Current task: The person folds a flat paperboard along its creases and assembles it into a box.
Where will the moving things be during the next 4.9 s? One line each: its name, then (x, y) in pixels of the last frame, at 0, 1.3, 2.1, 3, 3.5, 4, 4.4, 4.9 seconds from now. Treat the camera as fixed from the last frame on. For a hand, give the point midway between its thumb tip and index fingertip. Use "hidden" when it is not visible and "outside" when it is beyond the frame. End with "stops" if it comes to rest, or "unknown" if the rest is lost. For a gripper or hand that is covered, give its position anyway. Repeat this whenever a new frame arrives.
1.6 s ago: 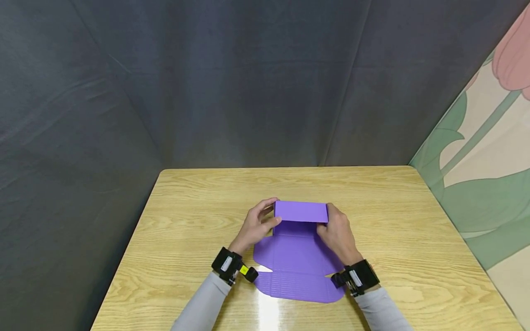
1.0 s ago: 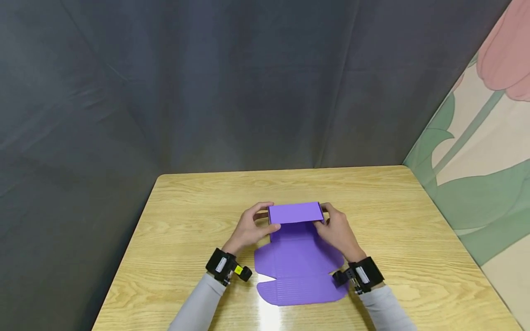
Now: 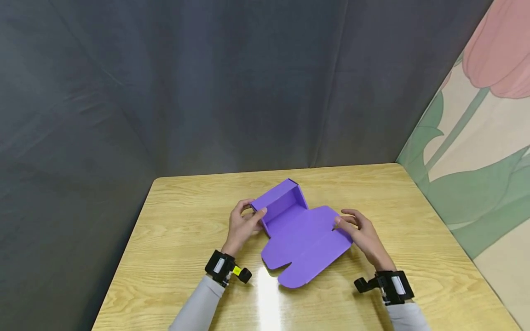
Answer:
purple paperboard box: (296, 231) (293, 204) (292, 197) (288, 199) (284, 206) stops
left hand: (267, 205) (266, 210) (267, 212) (256, 204) (258, 198) (256, 193) (256, 195) (252, 195)
right hand: (345, 214) (301, 232) (314, 217) (321, 204) (317, 202) (315, 198) (314, 196) (322, 191)

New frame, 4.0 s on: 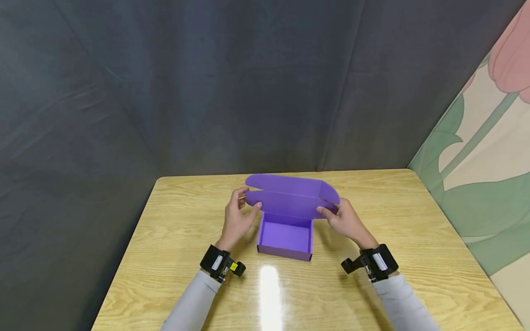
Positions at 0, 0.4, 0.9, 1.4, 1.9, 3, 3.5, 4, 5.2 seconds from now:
right hand: (322, 205) (321, 203) (330, 198) (328, 200) (322, 204) (318, 204) (316, 204) (315, 206) (313, 211)

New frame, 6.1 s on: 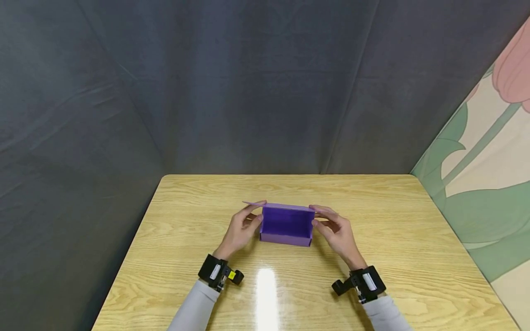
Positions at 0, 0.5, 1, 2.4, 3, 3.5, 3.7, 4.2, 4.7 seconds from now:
left hand: (270, 210) (271, 214) (270, 218) (270, 225) (272, 218) (271, 214) (272, 215) (275, 223) (274, 223)
right hand: (319, 216) (319, 220) (319, 224) (321, 229) (319, 222) (317, 225) stops

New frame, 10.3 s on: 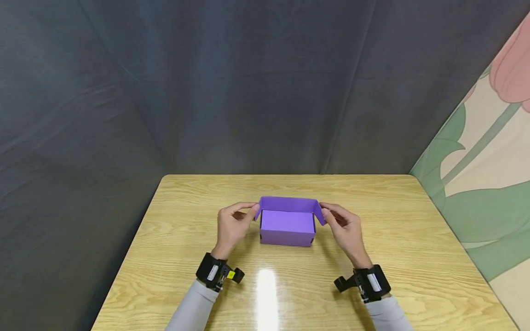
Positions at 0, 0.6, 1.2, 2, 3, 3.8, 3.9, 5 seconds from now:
right hand: (328, 208) (326, 207) (323, 211) (323, 209) (322, 211) (321, 217) (321, 217) (320, 221)

